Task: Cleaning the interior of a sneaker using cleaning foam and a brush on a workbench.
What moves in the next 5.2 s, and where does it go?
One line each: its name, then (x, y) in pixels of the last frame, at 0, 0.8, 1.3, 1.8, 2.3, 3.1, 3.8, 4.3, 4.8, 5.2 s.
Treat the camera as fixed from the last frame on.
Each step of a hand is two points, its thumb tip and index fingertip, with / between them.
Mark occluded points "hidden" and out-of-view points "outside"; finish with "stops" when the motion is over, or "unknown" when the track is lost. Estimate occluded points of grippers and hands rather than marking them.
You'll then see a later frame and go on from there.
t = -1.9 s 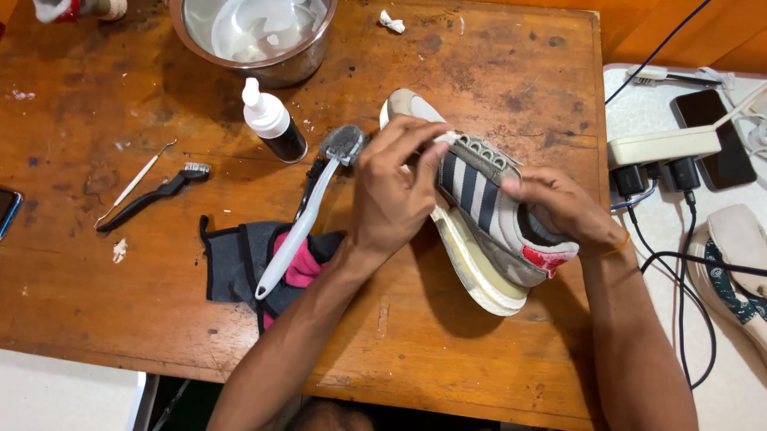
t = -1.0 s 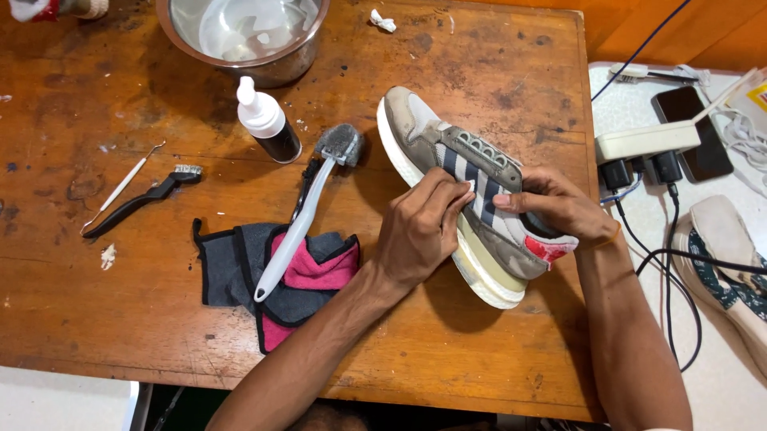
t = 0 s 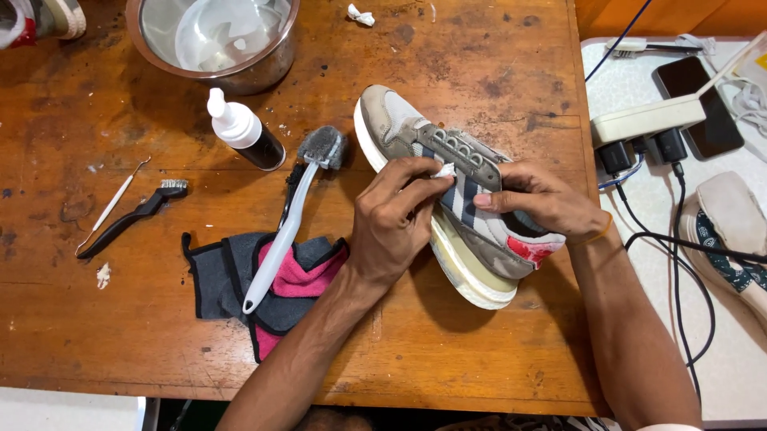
grey sneaker with navy stripes: (455, 195) (458, 193) (456, 188) (461, 184) (460, 196) (416, 216) (423, 207) (417, 209) stops
small white tissue wad: (446, 171) (445, 184) (426, 178) (405, 171) (380, 162) (360, 186) (344, 177) (340, 177) (337, 182) (348, 177)
left hand: (440, 182)/(451, 180) (441, 189)/(446, 180) (464, 213)/(471, 210) (482, 219)/(483, 200) (392, 168)/(400, 138) (425, 203)/(390, 187) (364, 207)/(367, 188) (362, 200)/(364, 182) (369, 199)/(354, 183) (389, 190)/(370, 184)
right hand: (481, 205)/(462, 202) (493, 197)/(470, 193) (492, 199)/(469, 201) (517, 199)/(500, 182) (501, 187)/(515, 197) (444, 204)/(457, 130) (474, 187)/(470, 147) (438, 209)/(429, 183) (459, 169)/(429, 159) (414, 169)/(417, 161)

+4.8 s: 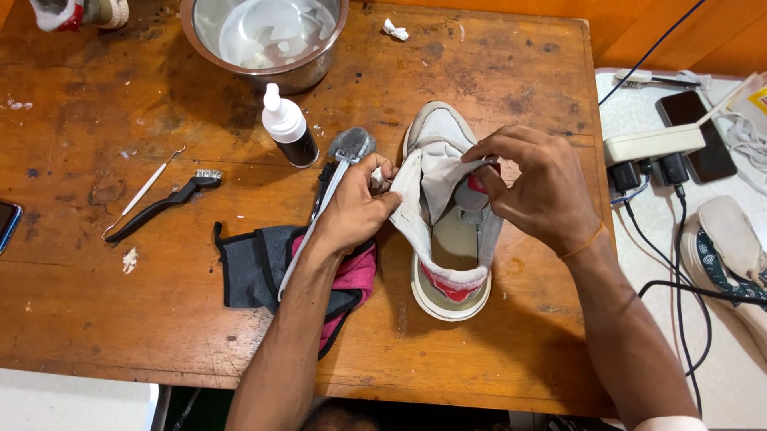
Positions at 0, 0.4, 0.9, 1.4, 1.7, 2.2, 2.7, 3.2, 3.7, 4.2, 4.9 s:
grey sneaker with navy stripes: (446, 210) (447, 209) (452, 209) (448, 206) (446, 207) (455, 209) (461, 203) (463, 205) (456, 207) (462, 188) (472, 194)
small white tissue wad: (378, 177) (390, 173) (391, 180) (395, 183) (398, 184) (412, 184) hidden hidden hidden (268, 169) (268, 169)
black foam bottle with white pump: (289, 128) (289, 128) (289, 128) (289, 128) (289, 128) (289, 128) (289, 128) (289, 128) (292, 108) (458, 198) (453, 194)
left hand: (398, 197)/(387, 181) (419, 190)/(402, 183) (413, 194)/(401, 187) (415, 187)/(410, 194) (426, 188)/(411, 194) (429, 198)/(424, 198) (423, 190)/(403, 195) (303, 183)/(275, 166) (326, 114)/(274, 76) (465, 232)/(480, 148) (468, 221)/(474, 171)
right hand: (492, 172)/(466, 162) (460, 167)/(464, 160) (516, 206)/(507, 201) (522, 186)/(510, 189) (467, 247)/(448, 234) (445, 196)/(454, 210) (481, 187)/(484, 182) (490, 190)/(495, 193) (491, 182)/(503, 200) (514, 164)/(508, 197) (522, 164)/(506, 187)

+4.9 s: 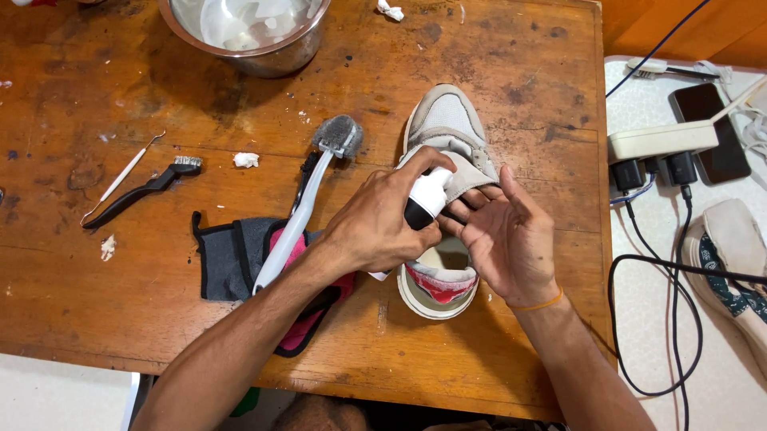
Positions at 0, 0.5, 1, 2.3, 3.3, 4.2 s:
grey sneaker with navy stripes: (448, 198) (439, 202) (435, 206) (447, 203) (445, 201) (439, 202)
black foam bottle with white pump: (427, 198) (366, 158) (267, 92) (249, 109) stops
long-handled grey scrub brush: (308, 196) (308, 196) (308, 196) (393, 231) (407, 230) (405, 202)
left hand: (442, 226)/(451, 173) (410, 172)/(393, 82) (296, 92)/(252, 60) (415, 265)/(416, 211) (403, 280)/(409, 211) (415, 248)/(409, 184)
right hand: (502, 167)/(484, 191) (499, 169)/(478, 190) (496, 172)/(488, 206) (510, 167)/(480, 200) (528, 171)/(470, 189) (524, 173)/(471, 198)

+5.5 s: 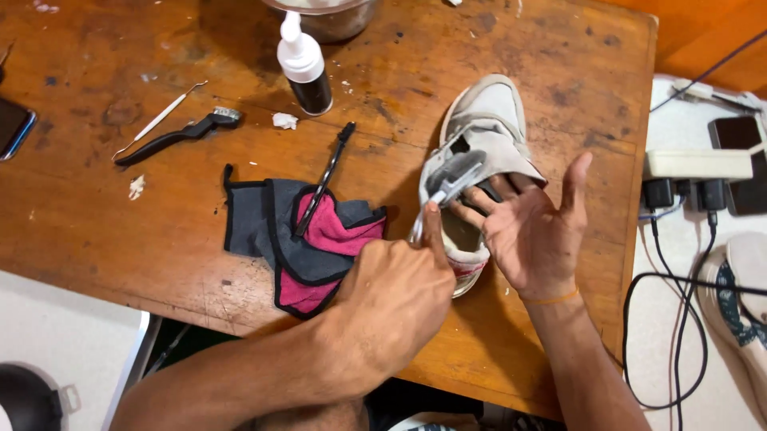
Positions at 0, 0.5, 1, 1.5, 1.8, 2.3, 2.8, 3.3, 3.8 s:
grey sneaker with navy stripes: (475, 180) (477, 179) (469, 181) (468, 176) (460, 181) (464, 181) (470, 176) (463, 181) (457, 185)
long-handled grey scrub brush: (428, 213) (441, 183) (442, 163) (426, 199) (420, 199) (421, 208) (445, 170) (429, 169) (410, 227)
left hand: (418, 281)/(434, 202) (441, 234)/(451, 166) (436, 215)/(446, 149) (410, 253)/(434, 185) (425, 264)/(429, 187) (416, 267)/(429, 208) (450, 224)/(453, 157) (423, 221)/(437, 155) (385, 284)/(419, 217)
right hand: (587, 158)/(488, 146) (577, 159)/(497, 171) (570, 158)/(477, 157) (572, 156)/(469, 139) (569, 161)/(467, 138) (577, 161)/(471, 139) (577, 159)/(475, 143) (573, 162)/(476, 167) (574, 158)/(471, 155)

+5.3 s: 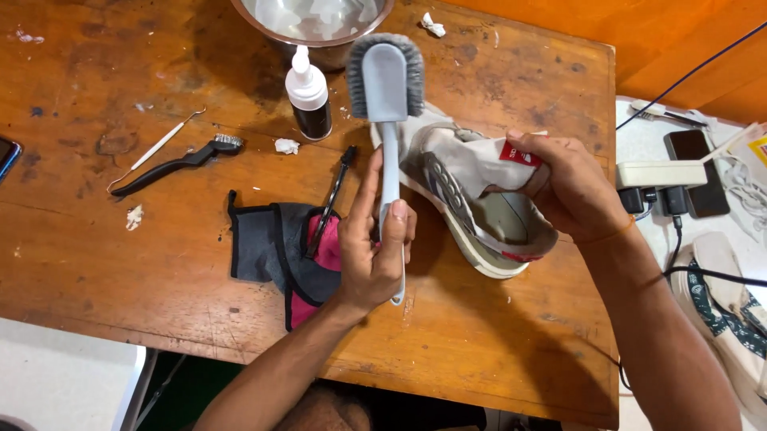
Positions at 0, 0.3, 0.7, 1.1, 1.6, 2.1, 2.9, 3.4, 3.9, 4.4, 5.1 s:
grey sneaker with navy stripes: (461, 186) (447, 156) (473, 195) (483, 194) (480, 198) (475, 205) (475, 204) (473, 214) (467, 213) (471, 204) (470, 205)
long-handled grey scrub brush: (389, 150) (382, 147) (421, 153) (463, 191) (435, 198) (453, 195) (469, 201) (454, 179) (441, 202) (442, 226) (467, 199)
left hand: (398, 208)/(381, 152) (383, 216)/(373, 155) (416, 219)/(408, 158) (436, 263)/(447, 194) (387, 267)/(427, 197) (407, 269)/(442, 190) (427, 264)/(457, 195) (443, 234)/(435, 184) (424, 235)/(424, 188) (432, 285)/(449, 227) (436, 232)/(475, 194)
right hand: (513, 135)/(508, 156) (497, 101)/(507, 132) (504, 183)/(521, 201) (519, 194)/(532, 173) (515, 204)/(495, 154) (505, 206)/(512, 192) (513, 208)/(492, 154) (523, 213)/(514, 142) (500, 190)/(499, 183) (523, 178)/(510, 191) (524, 191)/(505, 190)

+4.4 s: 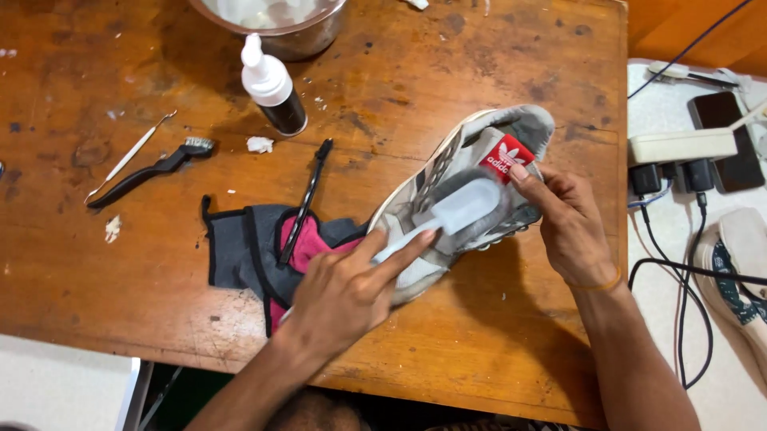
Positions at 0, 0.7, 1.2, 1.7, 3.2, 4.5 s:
grey sneaker with navy stripes: (458, 201) (459, 201) (450, 201) (458, 205) (457, 201) (467, 214)
long-handled grey scrub brush: (425, 229) (450, 198) (448, 240) (437, 172) (454, 208) (442, 186)
left hand: (419, 291)/(430, 231) (421, 234)/(455, 193) (411, 278)/(455, 241) (421, 213)/(440, 172) (423, 232)/(460, 216) (426, 231)/(462, 185)
right hand: (514, 170)/(501, 185) (518, 183)/(498, 183) (518, 170)/(493, 185) (508, 189)/(491, 174) (504, 206)/(491, 199) (487, 203)/(470, 205)

